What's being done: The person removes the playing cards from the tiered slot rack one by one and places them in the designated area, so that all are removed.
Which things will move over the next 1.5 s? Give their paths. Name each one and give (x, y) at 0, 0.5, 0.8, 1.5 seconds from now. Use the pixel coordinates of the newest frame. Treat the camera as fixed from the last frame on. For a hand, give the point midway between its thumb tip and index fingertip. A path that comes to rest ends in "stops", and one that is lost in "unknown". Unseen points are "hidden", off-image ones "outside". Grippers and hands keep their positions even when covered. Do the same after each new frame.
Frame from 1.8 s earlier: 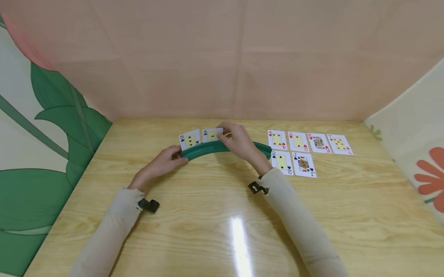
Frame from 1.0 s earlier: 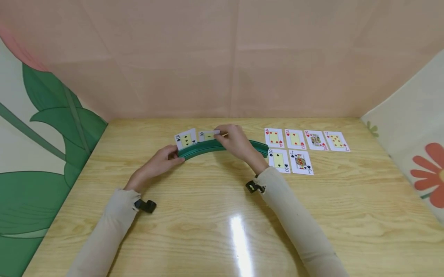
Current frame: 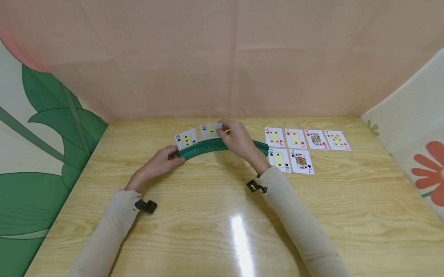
ace of clubs playing card: (212, 132) (215, 125) (217, 121) (229, 133)
right hand: (224, 129) (226, 115) (227, 119) (239, 131)

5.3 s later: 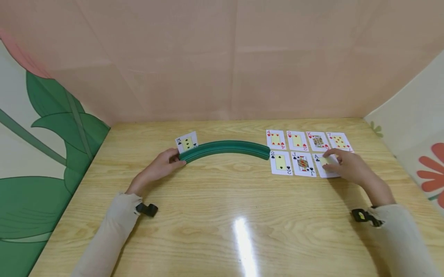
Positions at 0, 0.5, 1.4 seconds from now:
right hand: (331, 161) (331, 161) (323, 155)

